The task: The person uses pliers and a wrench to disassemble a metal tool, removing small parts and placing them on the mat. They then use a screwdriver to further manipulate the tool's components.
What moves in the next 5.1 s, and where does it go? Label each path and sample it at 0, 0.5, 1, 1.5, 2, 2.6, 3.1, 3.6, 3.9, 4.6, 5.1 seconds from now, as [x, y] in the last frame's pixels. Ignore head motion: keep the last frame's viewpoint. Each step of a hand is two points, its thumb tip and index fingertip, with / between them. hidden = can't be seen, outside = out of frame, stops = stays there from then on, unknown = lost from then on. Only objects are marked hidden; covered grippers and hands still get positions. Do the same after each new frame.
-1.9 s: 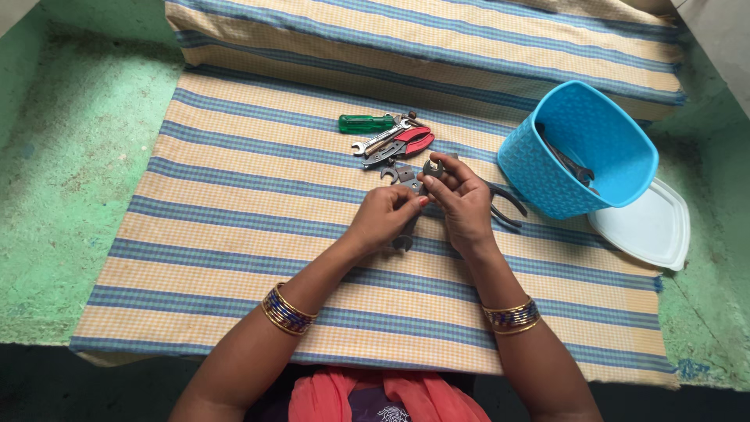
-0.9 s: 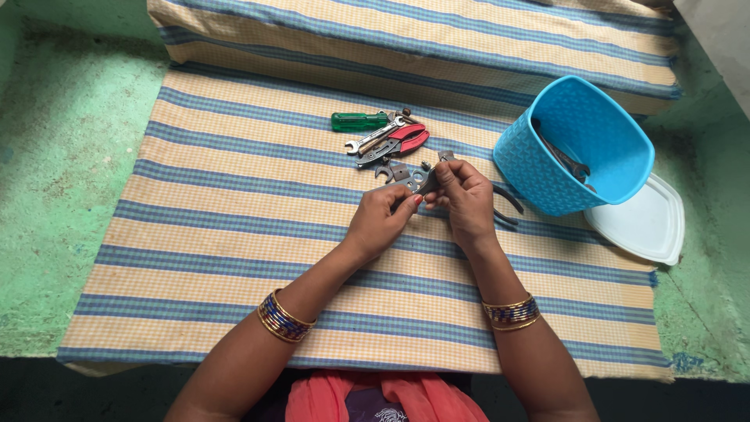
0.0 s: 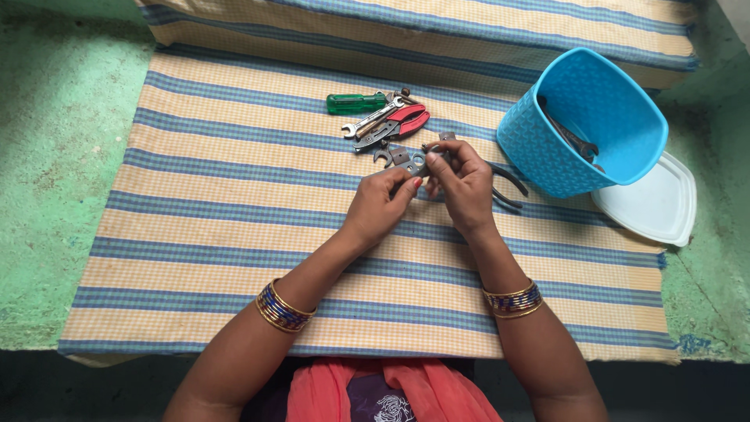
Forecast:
dark gray double open-ended wrench: [414, 182] [411, 173] [405, 180] [407, 181] [419, 188] [426, 184] [415, 165] [419, 168] [420, 162] [416, 160] [422, 164]
left hand: [418, 181]/[415, 188] [412, 175]/[415, 186] [414, 178]/[413, 187] [416, 178]/[412, 187] [424, 187]/[419, 192] [425, 192]/[420, 201] [408, 176]/[414, 191] [403, 167]/[412, 196] [390, 160]/[409, 193] [386, 160]/[417, 183] [394, 161]/[414, 192]
right hand: [432, 155]/[430, 148] [423, 163]/[428, 138] [427, 153]/[432, 143] [447, 145]/[435, 145] [449, 142]/[447, 158] [472, 137]/[451, 145] [425, 162]/[417, 162] [438, 148]/[431, 160] [419, 163]/[415, 166] [407, 176]/[407, 171] [421, 159]/[418, 164]

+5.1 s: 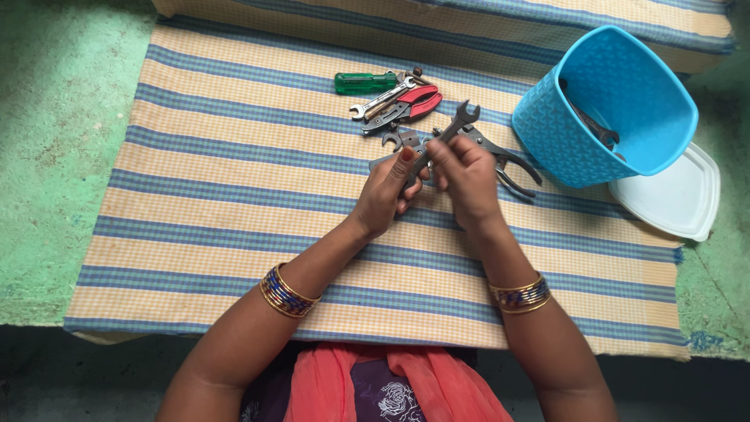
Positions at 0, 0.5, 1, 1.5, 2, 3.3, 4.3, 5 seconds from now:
left hand: [403, 146]/[423, 179] [411, 158]/[429, 187] [423, 166]/[435, 174] [432, 174]/[433, 180] [431, 171]/[435, 168] [434, 182]/[434, 172] [426, 176]/[430, 167] [421, 173]/[423, 167]
right hand: [432, 144]/[429, 149] [466, 127]/[461, 130] [473, 129]/[467, 124] [472, 130]/[459, 124] [429, 156]/[425, 151] [454, 133]/[448, 135] [428, 160]/[426, 157] [425, 159]/[421, 157]

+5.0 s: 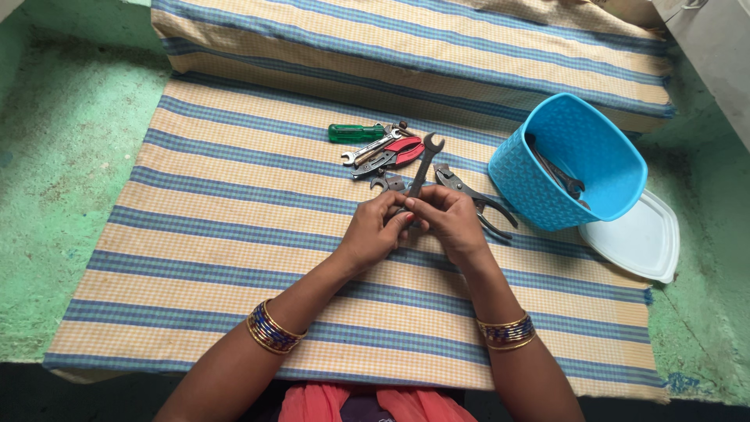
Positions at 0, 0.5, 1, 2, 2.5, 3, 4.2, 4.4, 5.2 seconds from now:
dark gray double open-ended wrench: [416, 188] [421, 189] [434, 210] [419, 192] [392, 204] [426, 208] [429, 207] [423, 201] [419, 196]
left hand: [410, 214]/[411, 209] [411, 216]/[414, 206] [427, 232]/[425, 226] [412, 218]/[417, 201] [396, 191]/[394, 185] [421, 221]/[420, 227] [423, 218]/[424, 222] [416, 213]/[420, 215] [412, 210]/[416, 214]
right hand: [413, 202]/[410, 200] [418, 195]/[415, 195] [460, 169]/[449, 178] [413, 200]/[408, 197] [400, 219]/[395, 218] [448, 176]/[444, 176] [463, 167]/[454, 178] [427, 185]/[423, 192] [419, 194]/[415, 201]

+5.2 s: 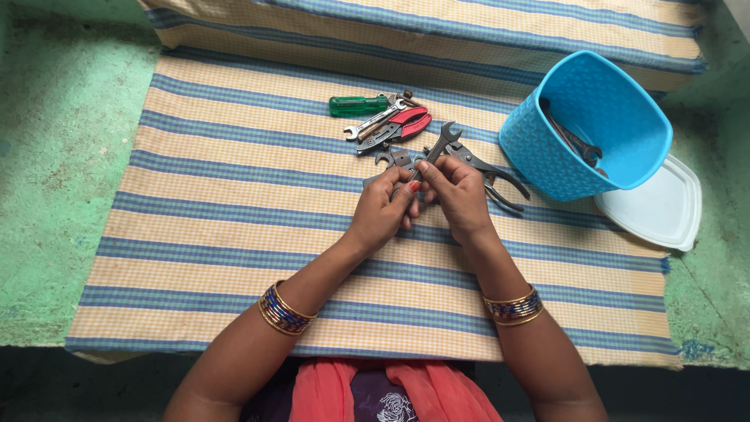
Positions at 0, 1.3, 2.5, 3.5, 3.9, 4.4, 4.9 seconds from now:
dark gray double open-ended wrench: [423, 169] [418, 167] [417, 192] [414, 194] [416, 193] [413, 188] [418, 193]
right hand: [423, 167]/[419, 174] [420, 174]/[418, 174] [436, 156]/[426, 151] [419, 171]/[424, 144] [431, 164]/[427, 150] [428, 166]/[420, 147] [445, 152]/[427, 155]

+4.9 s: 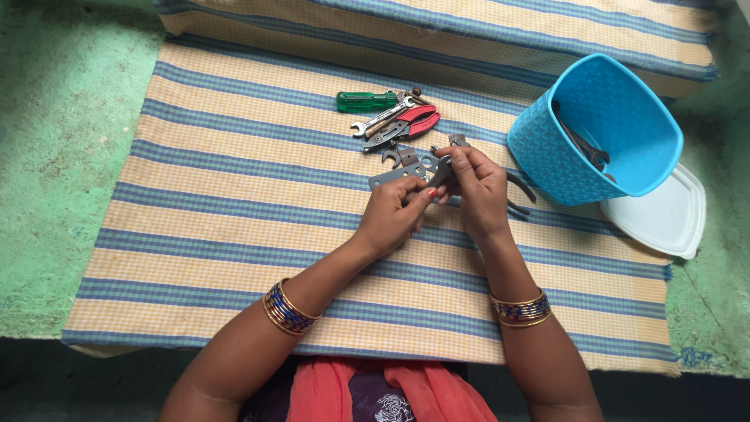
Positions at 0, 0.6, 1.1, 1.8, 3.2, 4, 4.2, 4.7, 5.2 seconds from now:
dark gray double open-ended wrench: [427, 193] [425, 194] [420, 197] [421, 193] [437, 174] [440, 172] [431, 159] [434, 164] [435, 164]
left hand: [433, 191]/[437, 198] [434, 193]/[434, 199] [419, 175]/[429, 191] [425, 181]/[422, 184] [425, 185]/[428, 181] [428, 181]/[430, 167] [413, 168]/[414, 155] [419, 171]/[419, 162] [420, 172]/[421, 165]
right hand: [456, 153]/[438, 156] [441, 163]/[439, 153] [451, 158]/[437, 150] [444, 158]/[433, 154] [471, 140]/[470, 135] [474, 140]/[469, 147] [426, 168]/[428, 161] [475, 139]/[464, 142] [473, 140]/[468, 142]

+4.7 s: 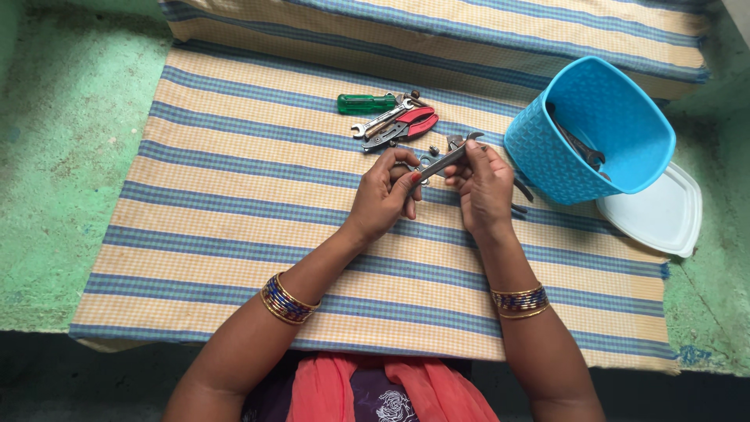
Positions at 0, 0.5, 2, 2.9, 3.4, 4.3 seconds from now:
left hand: [418, 174]/[418, 165] [419, 175]/[421, 168] [419, 178]/[423, 175] [415, 174]/[422, 177] [433, 190]/[437, 194] [420, 180]/[426, 186]
right hand: [473, 143]/[462, 147] [470, 144]/[466, 146] [469, 148]/[459, 135] [434, 169]/[428, 168] [481, 139]/[466, 146] [441, 157]/[434, 163]

